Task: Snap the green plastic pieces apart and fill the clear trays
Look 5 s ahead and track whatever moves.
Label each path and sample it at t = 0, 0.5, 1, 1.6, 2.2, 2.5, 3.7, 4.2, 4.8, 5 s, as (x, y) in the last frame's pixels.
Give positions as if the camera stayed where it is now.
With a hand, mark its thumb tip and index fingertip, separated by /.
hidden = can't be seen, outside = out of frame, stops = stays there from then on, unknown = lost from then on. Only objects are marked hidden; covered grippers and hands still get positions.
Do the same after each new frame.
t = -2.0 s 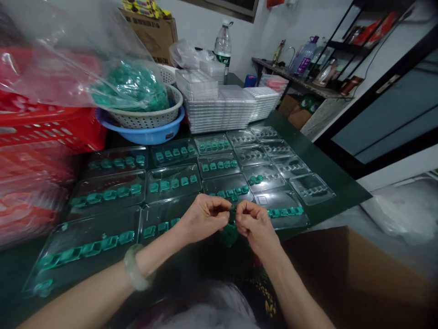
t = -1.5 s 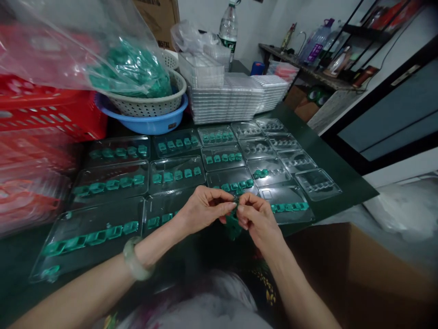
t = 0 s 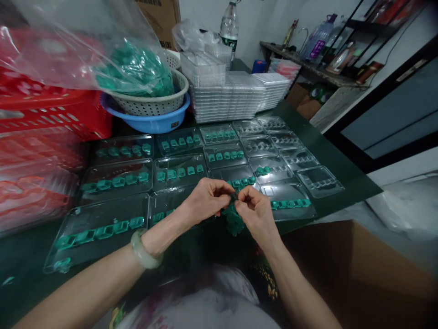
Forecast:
green plastic piece: (235, 196) (240, 198) (240, 196) (254, 197) (262, 193) (283, 164) (271, 169) (276, 167) stops
left hand: (231, 198)/(238, 197) (234, 199)/(242, 200) (241, 193)/(242, 193) (253, 199)/(250, 198) (260, 189)/(256, 202) (251, 175)/(251, 183) (232, 202)/(237, 200) (252, 197)/(249, 199) (262, 178)/(258, 190) (263, 186)/(259, 186)
right hand: (237, 203)/(241, 206) (241, 203)/(246, 207) (244, 205)/(244, 193) (255, 202)/(255, 197) (257, 200)/(256, 197) (282, 169)/(281, 168) (273, 169)/(271, 172) (279, 169)/(275, 158) (260, 190)/(260, 181) (267, 189)/(264, 182)

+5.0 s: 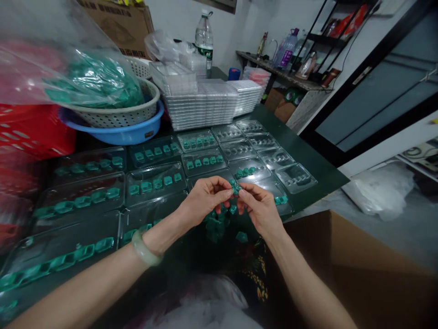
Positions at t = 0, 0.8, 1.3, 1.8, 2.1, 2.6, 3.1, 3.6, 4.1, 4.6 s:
green plastic piece: (235, 188) (234, 206) (229, 205) (232, 204) (234, 198) (265, 166) (258, 168) (257, 164) (258, 166) (258, 169)
left hand: (235, 191)/(233, 191) (233, 203)/(233, 203) (226, 204)/(229, 209) (227, 204)/(230, 208) (234, 197)/(233, 197) (229, 188)/(231, 190) (228, 175)/(230, 175) (252, 169)/(256, 168) (254, 170)/(254, 169) (243, 152)/(246, 147)
right hand: (241, 193)/(239, 187) (239, 204)/(236, 200) (229, 209)/(226, 200) (235, 207)/(225, 198) (240, 204)/(234, 191) (265, 170)/(264, 165) (261, 169)/(258, 168) (260, 169)/(256, 169) (260, 169)/(256, 167) (263, 167)/(259, 158)

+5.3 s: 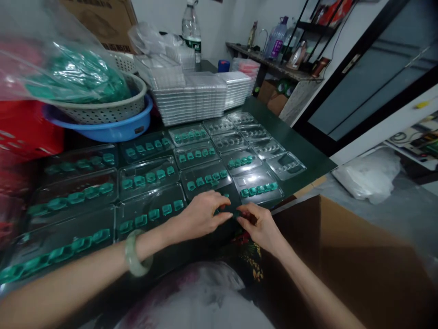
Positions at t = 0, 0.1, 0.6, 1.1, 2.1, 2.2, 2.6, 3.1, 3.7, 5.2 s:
green plastic piece: (237, 215) (235, 211) (235, 198) (246, 186) (253, 158) stops
green plastic piece: hidden hidden hidden hidden hidden hidden hidden hidden (202, 184) (188, 172)
left hand: (232, 212)/(232, 206) (237, 215)/(234, 212) (233, 200)/(239, 206) (249, 186)/(247, 197) (187, 176)/(190, 179) (190, 178)/(192, 181) (202, 199)/(210, 197) (214, 190)/(218, 190) (212, 189)/(214, 194) (205, 180)/(207, 181)
right hand: (240, 218)/(235, 213) (241, 214)/(234, 209) (242, 206)/(235, 196) (249, 194)/(246, 184) (255, 158)/(253, 160) (255, 159)/(254, 161) (257, 159)/(255, 148) (225, 196)/(222, 194) (216, 185)/(212, 188) (211, 183)/(205, 173)

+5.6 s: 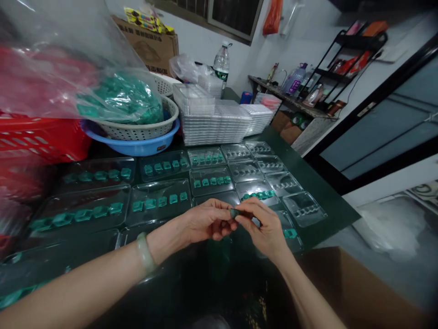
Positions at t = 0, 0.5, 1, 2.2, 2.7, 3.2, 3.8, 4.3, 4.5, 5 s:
green plastic piece: (233, 213) (237, 173) stops
green plastic piece: hidden hidden hidden (223, 228) (228, 221) (228, 220) (231, 223) (244, 197) (249, 169) (242, 172)
left hand: (239, 215)/(238, 222) (197, 200)/(197, 204) (210, 240)/(219, 236) (224, 226)/(222, 228) (230, 228)/(224, 224) (233, 228)/(225, 228) (232, 218)/(232, 224) (241, 198)/(240, 203) (226, 191)/(227, 191) (209, 207)/(211, 204)
right hand: (242, 214)/(237, 208) (238, 171)/(236, 169) (240, 175)/(239, 169) (226, 228)/(226, 224) (231, 227)/(234, 222) (231, 226)/(234, 223) (236, 228)/(233, 218) (248, 197)/(245, 192) (249, 170)/(248, 168) (243, 173)/(241, 173)

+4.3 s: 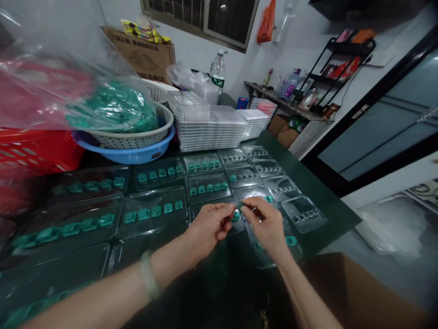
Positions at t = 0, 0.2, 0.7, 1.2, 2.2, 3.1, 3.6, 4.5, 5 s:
green plastic piece: (241, 205) (246, 175) (239, 178) stops
green plastic piece: hidden hidden hidden hidden (229, 221) (250, 179) (244, 177) (247, 179) (248, 181)
left hand: (237, 207)/(236, 212) (222, 200)/(223, 199) (203, 217)/(206, 214) (222, 250)/(230, 249) (229, 217)/(232, 215) (233, 206)/(234, 206) (202, 211)/(203, 211) (212, 239)/(209, 242) (213, 221)/(209, 229)
right hand: (244, 205)/(241, 200) (246, 176)/(245, 174) (240, 178)/(239, 179) (244, 193)/(239, 184) (232, 230)/(231, 218) (250, 183)/(252, 181) (245, 175)/(246, 177) (247, 180)/(246, 175) (215, 238)/(217, 227)

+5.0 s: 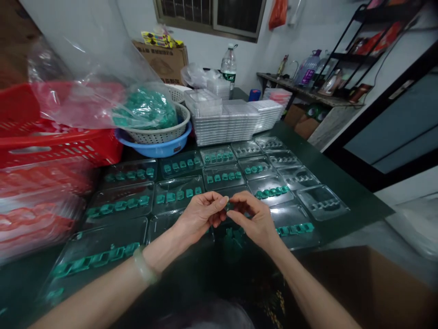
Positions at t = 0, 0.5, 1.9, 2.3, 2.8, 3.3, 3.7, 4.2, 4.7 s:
green plastic piece: (229, 206) (233, 206) (265, 169) (265, 169) (262, 168) (264, 167) stops
green plastic piece: hidden hidden hidden hidden hidden hidden (245, 205) (278, 163) (271, 166)
left hand: (228, 198)/(225, 206) (233, 208)/(234, 203) (233, 208)/(236, 209) (236, 199)/(238, 199) (222, 219)/(226, 219) (246, 232)/(245, 232) (247, 199)/(244, 201) (247, 201)/(247, 204) (221, 217)/(223, 224)
right hand: (230, 213)/(231, 204) (237, 211)/(234, 203) (266, 167)/(265, 167) (265, 169)/(264, 164) (262, 170)/(260, 169) (264, 172)/(260, 163) (249, 212)/(248, 201) (276, 169)/(276, 165) (270, 166)/(272, 165)

